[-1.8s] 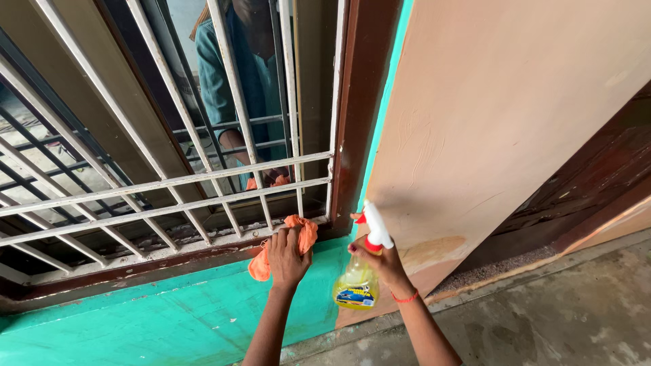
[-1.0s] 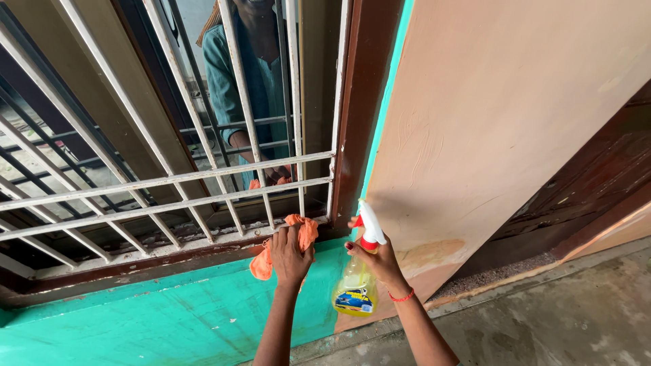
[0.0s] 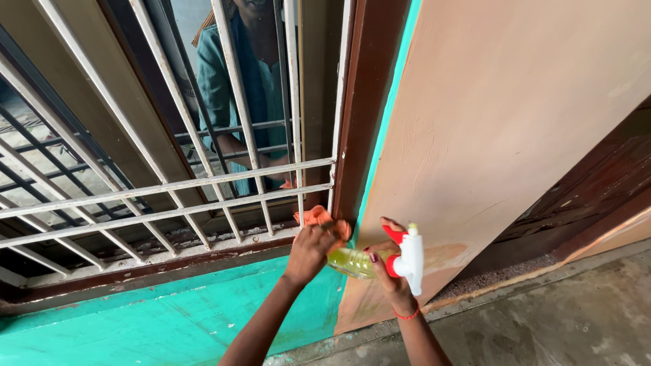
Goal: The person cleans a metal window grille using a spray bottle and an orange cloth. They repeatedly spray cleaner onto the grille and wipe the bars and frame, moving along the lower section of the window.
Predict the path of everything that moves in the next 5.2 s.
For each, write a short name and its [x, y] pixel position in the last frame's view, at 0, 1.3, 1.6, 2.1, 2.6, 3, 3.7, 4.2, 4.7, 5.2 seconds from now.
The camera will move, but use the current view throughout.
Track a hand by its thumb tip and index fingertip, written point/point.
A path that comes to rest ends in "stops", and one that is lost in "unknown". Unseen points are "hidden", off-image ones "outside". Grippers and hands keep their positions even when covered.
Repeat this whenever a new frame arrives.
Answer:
orange cloth: [320, 223] [310, 231] [320, 231] [287, 246] [234, 259] [260, 247] [196, 266] [271, 244] [144, 267] [248, 252]
yellow spray bottle with white and red nozzle: [377, 263] [366, 248] [369, 264] [354, 271] [343, 262] [331, 258] [334, 260] [326, 265] stops
left hand: [323, 246]/[336, 233] [321, 261]/[325, 239] [330, 253]/[344, 232] [314, 254]/[303, 234] [250, 274]/[244, 251] [279, 258]/[268, 235] [225, 263]/[204, 254] [284, 247]/[280, 233] [156, 257]/[136, 259] [270, 254]/[261, 236]
right hand: [374, 253]/[378, 235] [357, 245]/[371, 207] [364, 261]/[369, 223] [342, 261]/[349, 233] [327, 255]/[332, 223] [316, 252]/[319, 224] [324, 251]/[327, 222] [315, 254]/[322, 229] stops

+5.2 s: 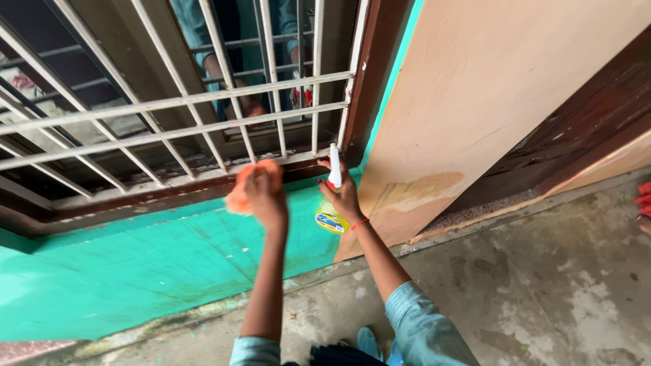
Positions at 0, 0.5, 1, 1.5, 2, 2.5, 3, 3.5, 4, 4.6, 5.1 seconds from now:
orange cloth: [253, 186] [245, 183] [275, 184] [260, 180] [226, 180] [269, 176] [300, 172] [297, 174] [146, 211] [222, 189] [214, 190]
yellow spray bottle with white and red nozzle: [333, 194] [338, 192] [336, 193] [334, 194] [332, 197] [334, 193] [337, 193] [337, 192] [302, 205] [274, 209] [275, 207]
left hand: [274, 188]/[265, 171] [257, 191]/[251, 174] [288, 179]/[282, 168] [262, 189]/[262, 171] [231, 177]/[214, 161] [271, 184]/[270, 166] [305, 186]/[308, 163] [299, 181]/[297, 161] [150, 216]/[137, 196] [234, 200]/[222, 180] [226, 197]/[216, 179]
right hand: [320, 182]/[327, 158] [323, 184]/[326, 163] [321, 185]/[323, 163] [320, 182]/[328, 158] [319, 183]/[330, 158] [322, 183]/[326, 159] [324, 182]/[330, 157] [326, 181]/[333, 155] [290, 195]/[300, 166] [260, 200]/[266, 171] [260, 197]/[267, 169]

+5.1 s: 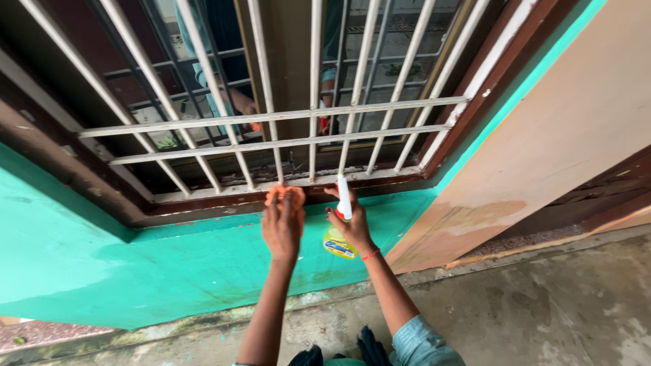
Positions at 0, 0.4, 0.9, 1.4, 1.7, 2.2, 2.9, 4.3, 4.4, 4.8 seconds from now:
orange cloth: [286, 200] [176, 227] [272, 202] [315, 197] [255, 213] [181, 224] [210, 221] [176, 225] [199, 219] [240, 206]
yellow spray bottle with white and red nozzle: [343, 222] [341, 224] [342, 224] [342, 224] [341, 226] [274, 235] [278, 235] [272, 233] stops
left hand: [294, 208]/[289, 190] [178, 228]/[169, 213] [282, 213]/[275, 193] [321, 210]/[319, 189] [258, 213]/[255, 197] [179, 222]/[174, 205] [219, 215]/[212, 200] [180, 223]/[170, 207] [206, 217]/[196, 200] [249, 218]/[243, 198]
right hand: [329, 211]/[337, 184] [329, 211]/[337, 184] [328, 213]/[337, 186] [329, 213]/[339, 185] [329, 214]/[335, 189] [260, 226]/[265, 200] stops

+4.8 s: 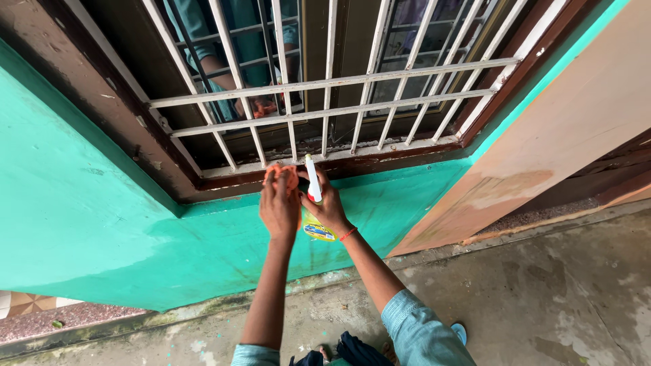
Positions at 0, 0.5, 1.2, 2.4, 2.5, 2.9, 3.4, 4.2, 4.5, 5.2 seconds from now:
orange cloth: [283, 179] [224, 200] [312, 175] [213, 204] [215, 204] [293, 183] [364, 168] [256, 196] [253, 200] [401, 158]
yellow spray bottle with white and red nozzle: [316, 203] [317, 203] [361, 193] [361, 199] [361, 198] [370, 193] [396, 188] [395, 192] [395, 192] [451, 185]
left hand: [291, 190]/[286, 170] [225, 200]/[216, 184] [321, 182]/[316, 164] [213, 205]/[206, 189] [217, 205]/[208, 189] [302, 189]/[297, 169] [373, 180]/[372, 159] [260, 190]/[252, 180] [257, 197]/[250, 183] [408, 168]/[408, 154]
right hand: [301, 196]/[304, 170] [299, 196]/[303, 171] [347, 184]/[349, 162] [347, 187]/[357, 160] [347, 187]/[357, 160] [353, 186]/[358, 161] [382, 181]/[387, 156] [380, 182]/[387, 160] [381, 183]/[388, 161] [439, 175]/[453, 150]

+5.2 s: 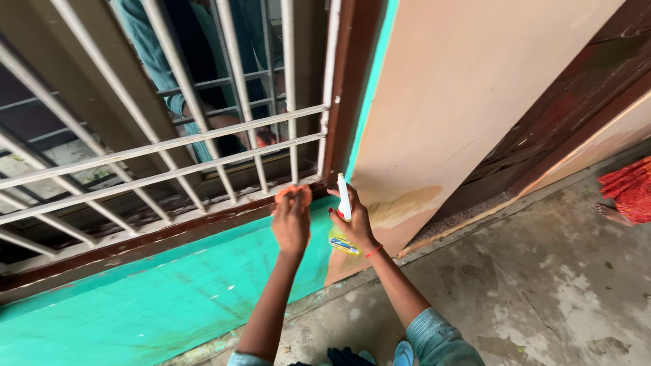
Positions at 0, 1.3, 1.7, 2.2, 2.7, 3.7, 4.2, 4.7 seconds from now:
orange cloth: [294, 196] [316, 189] [320, 134] [322, 188] [256, 205] [288, 197] [174, 239] [296, 200]
yellow spray bottle with white and red nozzle: [344, 220] [367, 236] [367, 248] [361, 255] [366, 262] [345, 264] [326, 244] [335, 240]
left hand: [303, 205]/[300, 191] [321, 211]/[327, 193] [322, 153]/[322, 134] [325, 205]/[326, 190] [257, 220]/[255, 204] [290, 211]/[297, 195] [191, 247]/[170, 234] [304, 210]/[308, 190]
right hand: [331, 211]/[340, 184] [355, 226]/[365, 198] [354, 237]/[361, 209] [348, 245]/[355, 217] [351, 253]/[356, 225] [331, 254]/[337, 224] [312, 230]/[324, 202] [320, 230]/[329, 203]

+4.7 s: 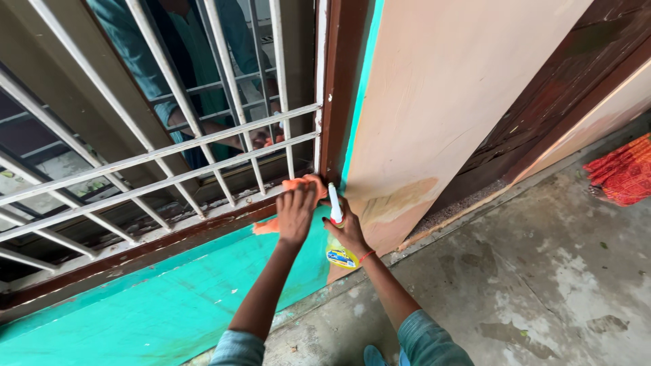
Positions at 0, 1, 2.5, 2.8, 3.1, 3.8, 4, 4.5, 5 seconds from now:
orange cloth: [299, 193] [224, 224] [228, 220] [207, 227] [251, 185] [289, 189] [292, 187] [250, 213] [255, 213]
yellow spray bottle with white and red nozzle: [339, 230] [336, 230] [340, 227] [331, 223] [331, 214] [329, 211] [331, 211] [328, 216] [315, 215]
left hand: [307, 203]/[310, 183] [227, 229]/[218, 213] [229, 228]/[226, 212] [222, 228]/[202, 226] [265, 188]/[237, 182] [302, 199]/[291, 182] [301, 195]/[290, 173] [256, 225]/[249, 200] [258, 223]/[249, 201]
right hand: [324, 221]/[331, 194] [324, 217]/[331, 198] [326, 213]/[334, 191] [318, 213]/[330, 187] [315, 206]/[319, 184] [312, 205]/[320, 177] [314, 207]/[321, 177] [314, 208]/[316, 187] [301, 212]/[301, 189]

